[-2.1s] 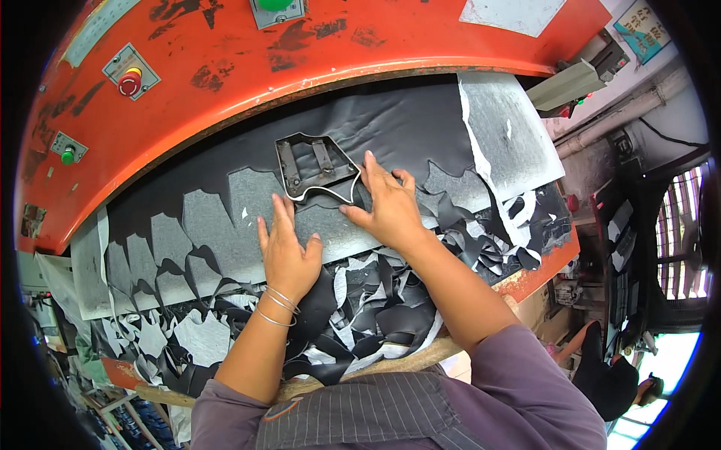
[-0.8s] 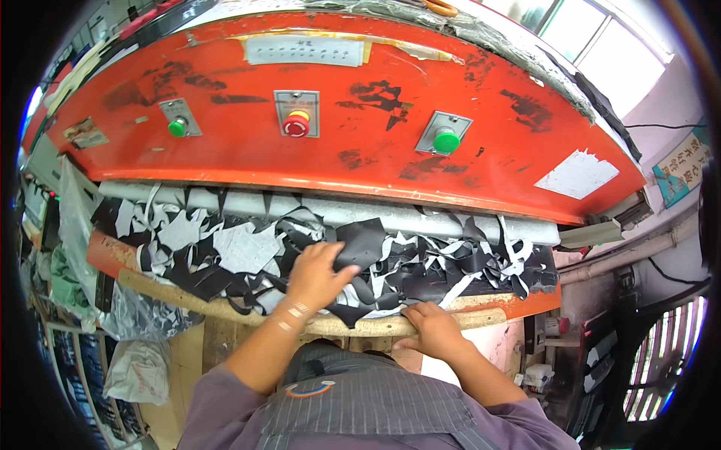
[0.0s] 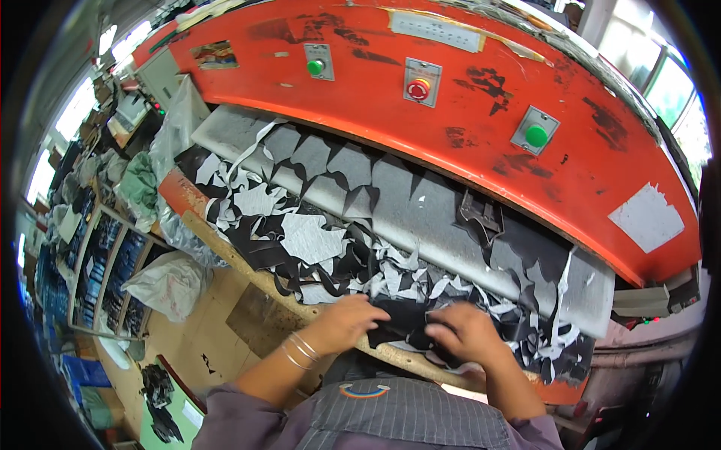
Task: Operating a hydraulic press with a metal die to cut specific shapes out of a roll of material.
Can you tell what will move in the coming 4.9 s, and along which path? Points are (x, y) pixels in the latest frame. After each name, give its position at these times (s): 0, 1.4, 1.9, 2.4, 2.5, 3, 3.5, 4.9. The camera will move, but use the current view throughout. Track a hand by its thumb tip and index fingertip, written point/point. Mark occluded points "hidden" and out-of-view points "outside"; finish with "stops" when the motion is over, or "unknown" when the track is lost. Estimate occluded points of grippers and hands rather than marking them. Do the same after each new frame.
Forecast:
metal cutting die: (481, 216) (466, 196) (464, 284) (455, 302) (454, 313) (450, 320) (500, 287) (510, 203)
black cut leather piece: (400, 321) (463, 321) hidden hidden hidden hidden hidden hidden
left hand: (374, 326)/(382, 316) (454, 223)/(437, 187) (413, 283)/(407, 250) (524, 267)/(530, 250) (533, 292)/(542, 280) (507, 240)/(514, 225) (487, 225)/(491, 215) (478, 221)/(482, 201)
right hand: (425, 336)/(429, 318) (464, 222)/(474, 199) (470, 309)/(473, 288) (457, 331)/(461, 293) (458, 338)/(460, 297) (449, 310)/(445, 306) (521, 274)/(520, 268) (507, 237)/(537, 218)

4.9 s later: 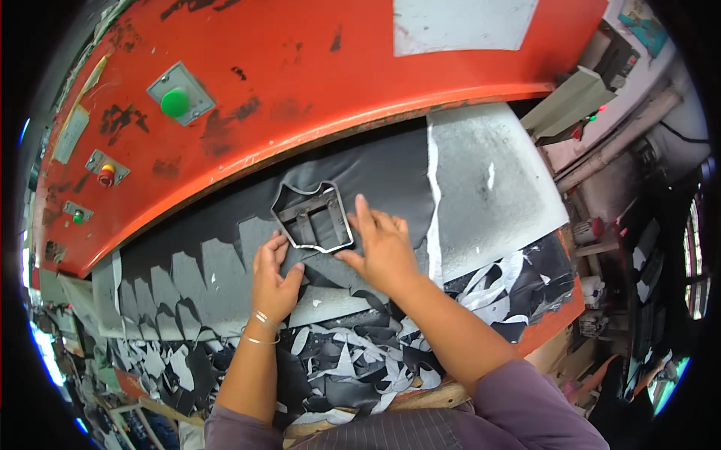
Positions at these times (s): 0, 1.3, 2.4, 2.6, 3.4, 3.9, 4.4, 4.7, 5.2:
metal cutting die: (313, 217) (330, 244) (330, 244) (330, 244) (334, 322) (391, 231) (388, 211) (391, 206) (398, 203)
sliding press table with wooden handle: (327, 326) (327, 326) (324, 314) (324, 315) (343, 322) stops
stack of black cut leather pieces: hidden hidden hidden hidden (322, 303) (352, 365) stops
left hand: (299, 265)/(286, 239) (190, 273)/(174, 254) (345, 419)/(338, 415) (343, 419)/(334, 416) (350, 345)/(308, 272) (335, 369)/(306, 325) (358, 265)/(337, 227) (349, 230)/(323, 188) (353, 229)/(335, 185)
right hand: (343, 257)/(365, 200) (336, 275)/(357, 213) (384, 413)/(375, 401) (385, 421)/(382, 400) (348, 359)/(322, 301) (395, 273)/(389, 214) (409, 245)/(409, 184) (426, 244)/(441, 203) (429, 240)/(440, 217)

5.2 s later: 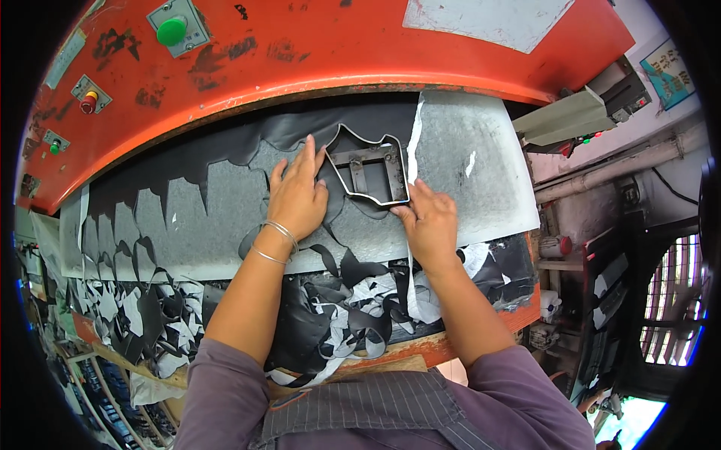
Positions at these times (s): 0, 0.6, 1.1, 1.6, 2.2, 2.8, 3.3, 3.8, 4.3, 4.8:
metal cutting die: (368, 166) (369, 180) (369, 180) (369, 180) (369, 180) (414, 228) (397, 391) (319, 389) hidden hidden
sliding press table with wooden handle: (310, 287) (310, 287) (310, 287) (284, 259) (250, 248) stops
stack of black cut leather pieces: (299, 332) (299, 332) (299, 332) (302, 333) (245, 331) (316, 368) (405, 390) (184, 382) (135, 316) (134, 314)
left hand: (318, 187)/(307, 139) (152, 205)/(131, 185) (65, 251)/(53, 238) (277, 343)/(259, 312) (240, 338)/(225, 324) (317, 376)/(318, 367) (393, 402)/(389, 391) (189, 393)/(171, 376) (127, 312)/(122, 305) (131, 318)/(123, 305)
right hand: (395, 210)/(410, 189) (380, 245)/(399, 215) (134, 234)/(150, 205) (358, 384)/(359, 370) (354, 348)/(360, 317) (404, 253)/(411, 203) (406, 415)/(383, 383) (326, 405)/(325, 379) (178, 347)/(149, 330) (177, 343)/(163, 325)

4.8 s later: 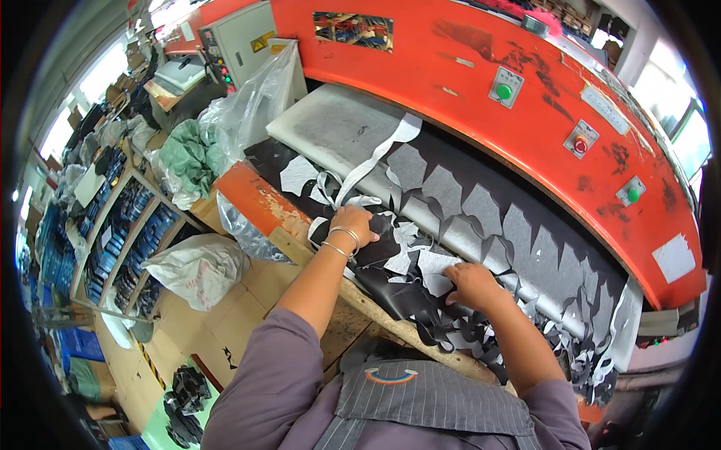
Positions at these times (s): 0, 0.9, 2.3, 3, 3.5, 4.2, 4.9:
black leather sheet: (513, 191) (513, 191) (513, 191) (513, 191) (510, 203) (507, 221) (491, 211)
stack of black cut leather pieces: (377, 238) (293, 150) outside hidden hidden hidden hidden
left hand: (374, 239)/(367, 218) (282, 166)/(269, 156) outside (291, 235)/(291, 228) (379, 132)/(372, 125) (337, 150)/(339, 139) (421, 269)/(427, 239)
right hand: (449, 302)/(446, 279) (432, 259)/(440, 246) (552, 216)/(552, 196) (590, 309)/(600, 307) (585, 309)/(598, 318) (579, 348)/(592, 355) (533, 338)/(553, 341)

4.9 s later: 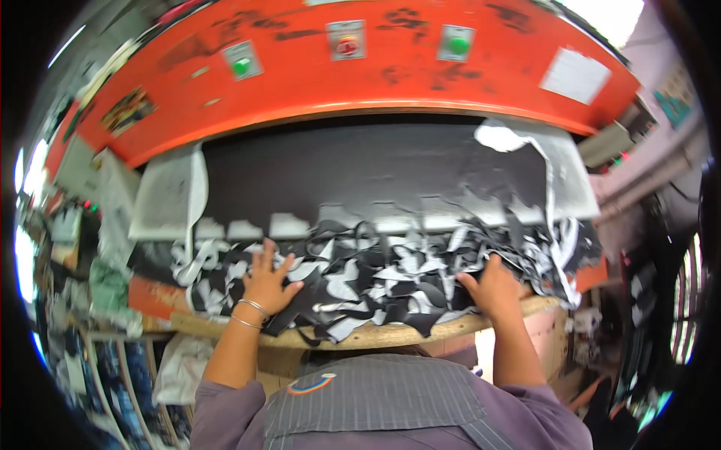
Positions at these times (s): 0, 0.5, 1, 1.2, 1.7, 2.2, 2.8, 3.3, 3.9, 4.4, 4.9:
metal cutting die: (487, 268) (511, 275) (236, 222) (224, 203) (226, 198) (227, 193) (227, 202) (227, 203) (224, 195) (211, 216) (212, 210)
left hand: (298, 285)/(287, 253) (245, 258)/(247, 242) (203, 258)/(205, 242) (193, 255)/(194, 245) (214, 231)/(202, 201) (210, 223)/(203, 197) (213, 231)/(202, 204) (211, 227)/(204, 202) (206, 224)/(202, 201) (203, 222)/(201, 206) (224, 271)/(226, 277)
right hand: (462, 277)/(493, 262) (499, 290)/(518, 252) (244, 257)/(230, 203) (235, 237)/(217, 198) (243, 235)/(246, 191) (251, 222)/(251, 190) (250, 241)/(250, 190) (244, 240)/(257, 192) (237, 234)/(247, 191) (341, 178)/(361, 140) (559, 197)/(579, 180)

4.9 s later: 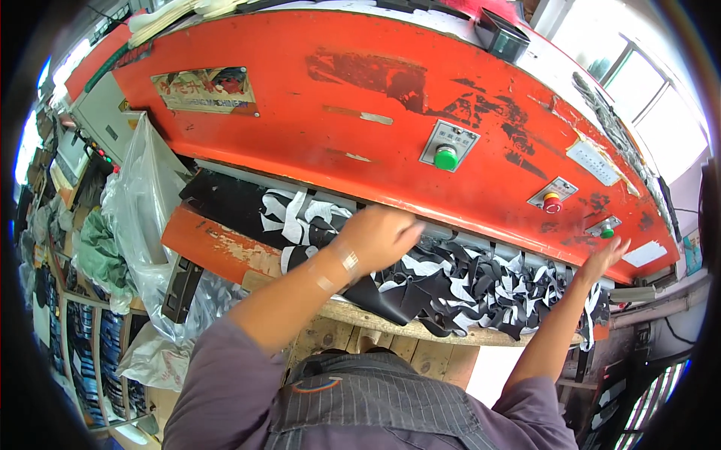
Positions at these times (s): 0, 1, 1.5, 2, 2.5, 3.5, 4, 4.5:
metal cutting die: (362, 173) (354, 165) (343, 197) (405, 169) (407, 167) hidden hidden hidden
left hand: (420, 230)/(401, 239) (343, 209)/(335, 187) (331, 201)/(334, 191) (355, 192)/(350, 166) (374, 201)/(372, 163) (471, 133)/(466, 135) (371, 290)/(358, 297) (365, 304)/(356, 302)
right hand: (621, 240)/(624, 238) (353, 190)/(364, 162) (343, 232)/(344, 205) (401, 193)/(413, 171) (399, 209)/(437, 182) (633, 191)/(640, 195) (440, 331)/(450, 303) (423, 329)/(427, 313)

